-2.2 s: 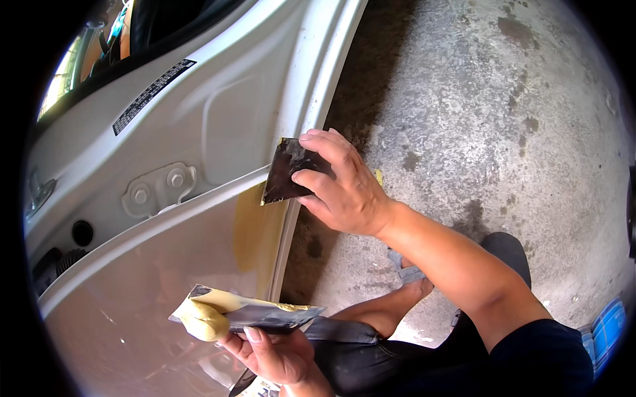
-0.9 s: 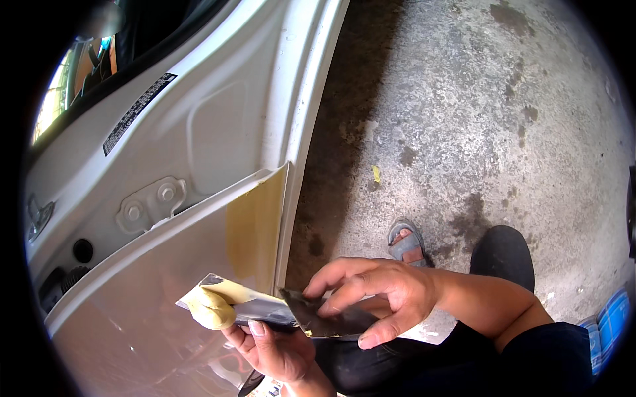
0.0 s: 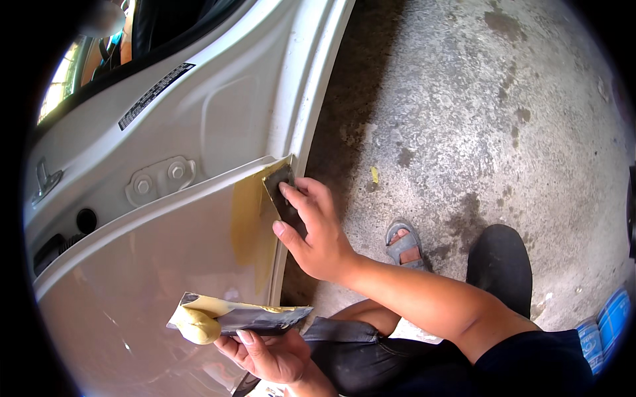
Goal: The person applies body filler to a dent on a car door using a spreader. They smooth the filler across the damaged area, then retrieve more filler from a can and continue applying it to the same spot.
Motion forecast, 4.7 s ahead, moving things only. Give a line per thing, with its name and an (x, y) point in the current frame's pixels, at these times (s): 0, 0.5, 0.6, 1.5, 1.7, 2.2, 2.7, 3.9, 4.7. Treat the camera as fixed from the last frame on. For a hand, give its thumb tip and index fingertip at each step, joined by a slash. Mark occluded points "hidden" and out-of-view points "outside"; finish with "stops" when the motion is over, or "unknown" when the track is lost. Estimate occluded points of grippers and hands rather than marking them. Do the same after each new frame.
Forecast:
large metal filler plate: (241, 317) (248, 306) (246, 302) (242, 306) (241, 305) (252, 310) (364, 378) outside hidden
dark metal filler spreader: (285, 197) (331, 260) (338, 208) (298, 179) (321, 173) (350, 316) (418, 395) outside hidden
left hand: (242, 342)/(208, 315) (247, 330)/(213, 304) (247, 327)/(214, 301) (244, 333)/(212, 305) (243, 332)/(213, 305) (253, 331)/(234, 301) (342, 385)/(348, 354) outside unknown
right hand: (280, 226)/(287, 186) (344, 286)/(328, 262) (338, 237)/(337, 209) (296, 198)/(308, 169) (327, 198)/(331, 171) (370, 341)/(346, 317) (415, 394)/(403, 366) outside unknown

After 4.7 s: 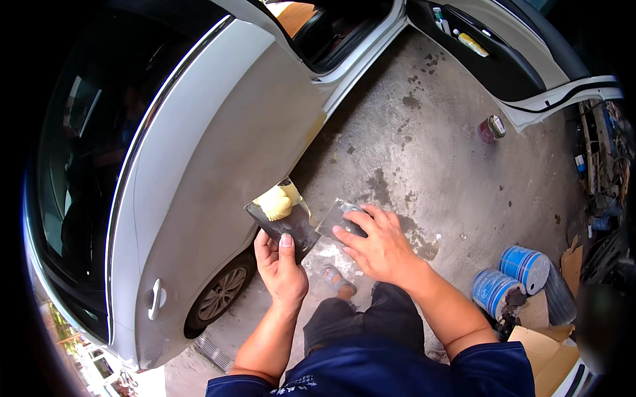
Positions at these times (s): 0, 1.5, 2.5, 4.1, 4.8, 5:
large metal filler plate: (282, 219) (308, 235) hidden hidden hidden hidden
dark metal filler spreader: (343, 222) (314, 113) (308, 102) (307, 95) (303, 93) (302, 84)
left hand: (286, 238)/(274, 219) (300, 233)/(299, 225) (302, 231)/(302, 224) unknown
right hand: (350, 250)/(340, 231) (314, 119)/(315, 111) (303, 111)/(308, 98) (305, 108)/(307, 93) (301, 105)/(302, 90) (297, 97)/(302, 81)

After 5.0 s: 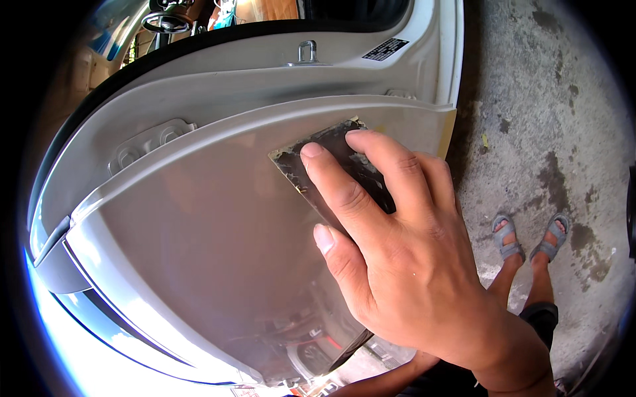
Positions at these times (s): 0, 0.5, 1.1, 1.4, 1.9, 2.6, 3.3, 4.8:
large metal filler plate: hidden hidden hidden hidden (461, 344) (447, 342) outside hidden
dark metal filler spreader: (332, 171) (333, 202) (315, 161) (342, 224) (427, 238) outside hidden hidden
right hand: (342, 234)/(323, 162) (344, 259)/(314, 200) (321, 229)/(304, 158) (348, 280)/(321, 228) (426, 270)/(426, 227) outside/(467, 383) unknown

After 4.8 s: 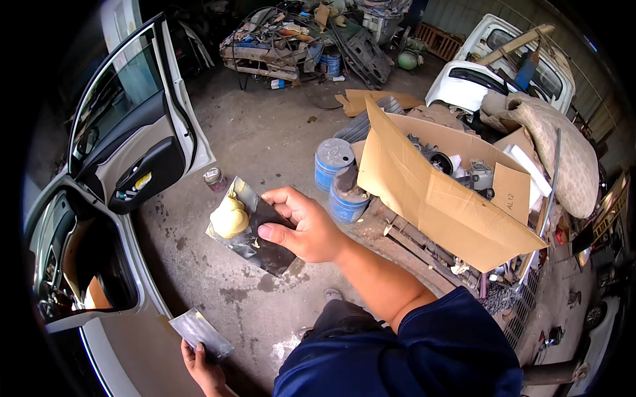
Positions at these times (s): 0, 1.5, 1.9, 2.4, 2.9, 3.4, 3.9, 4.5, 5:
large metal filler plate: (202, 334) (220, 284) (194, 306) (214, 303) (176, 297) (195, 246) (165, 216) (168, 162) (161, 143)
dark metal filler spreader: (256, 228) (241, 263) (225, 289) (253, 305) (245, 296) (225, 227) (203, 215) (195, 142) (181, 144)
left hand: (200, 345)/(190, 329) (227, 288)/(215, 282) (202, 311)/(191, 305) (215, 310)/(207, 296) (188, 301)/(171, 295) (211, 255)/(193, 242) (170, 224)/(163, 211) (166, 173)/(161, 160) (152, 148)/(166, 141)
right hand: (262, 231)/(259, 204) (254, 276)/(236, 256) (252, 295)/(225, 287) (240, 298)/(238, 303) (241, 290)/(225, 276) (228, 225)/(211, 216) (205, 212)/(193, 208) (197, 139)/(189, 137) (179, 141)/(171, 145)

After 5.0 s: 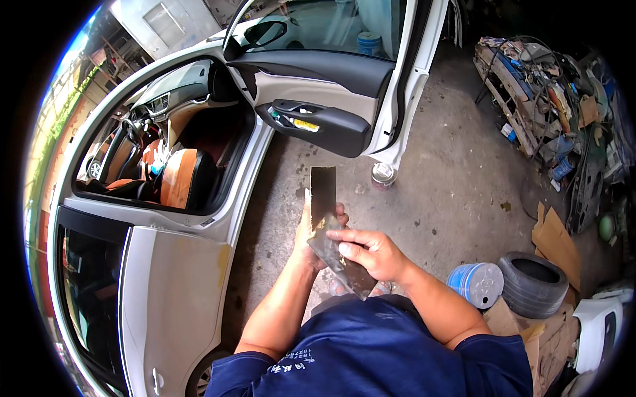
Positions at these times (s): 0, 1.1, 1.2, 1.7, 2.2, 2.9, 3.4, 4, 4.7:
large metal filler plate: (323, 198) (309, 202) (301, 221) (304, 246) (332, 226) (430, 207) (439, 208) (480, 187) (485, 171)
dark metal filler spreader: (341, 256) (321, 230) (335, 197) (332, 209) (370, 219) (444, 250) (454, 234) (468, 211) (480, 194)
white car front door: (326, 94) (326, 94) (326, 94) (326, 94) (326, 94) (326, 94) (326, 94) (329, 78) (317, 79)
left hand: (304, 196)/(333, 199) (293, 199)/(316, 205) (272, 208)/(313, 208) (296, 239)/(322, 223) (332, 228)/(331, 217) (431, 217)/(430, 206) (438, 209)/(440, 206) (437, 77)/(433, 74) (439, 49)/(434, 37)
right hand: (342, 249)/(329, 236) (323, 217)/(313, 204) (336, 190)/(328, 175) (340, 211)/(327, 196) (374, 230)/(374, 214) (452, 247)/(453, 236) (457, 241)/(455, 237) (474, 203)/(478, 210) (484, 185)/(489, 190)

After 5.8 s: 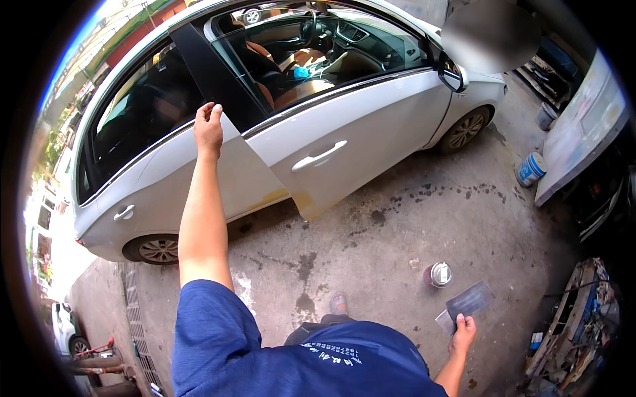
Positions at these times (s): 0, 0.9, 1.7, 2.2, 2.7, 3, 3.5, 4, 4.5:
large metal filler plate: (469, 302) (428, 278) (336, 293) (248, 268) (207, 287) (208, 284) (214, 275) stops
dark metal filler spreader: (447, 322) (419, 307) (364, 293) (258, 255) hidden hidden hidden hidden hidden
white car front door: (348, 129) (337, 118) stops
left hand: (218, 105)/(214, 104) (303, 285)/(298, 290) (338, 307)/(339, 304) (248, 281)/(250, 279) (210, 295)/(211, 293) (212, 290)/(213, 290) (217, 281)/(218, 280) stops
right hand: (460, 315)/(460, 321) (426, 295)/(430, 301) (367, 295)/(364, 294) (284, 243)/(287, 247) (266, 179)/(271, 171) (248, 163)/(268, 152) (239, 169)/(242, 176) (289, 181)/(292, 175) (287, 149)/(298, 139)

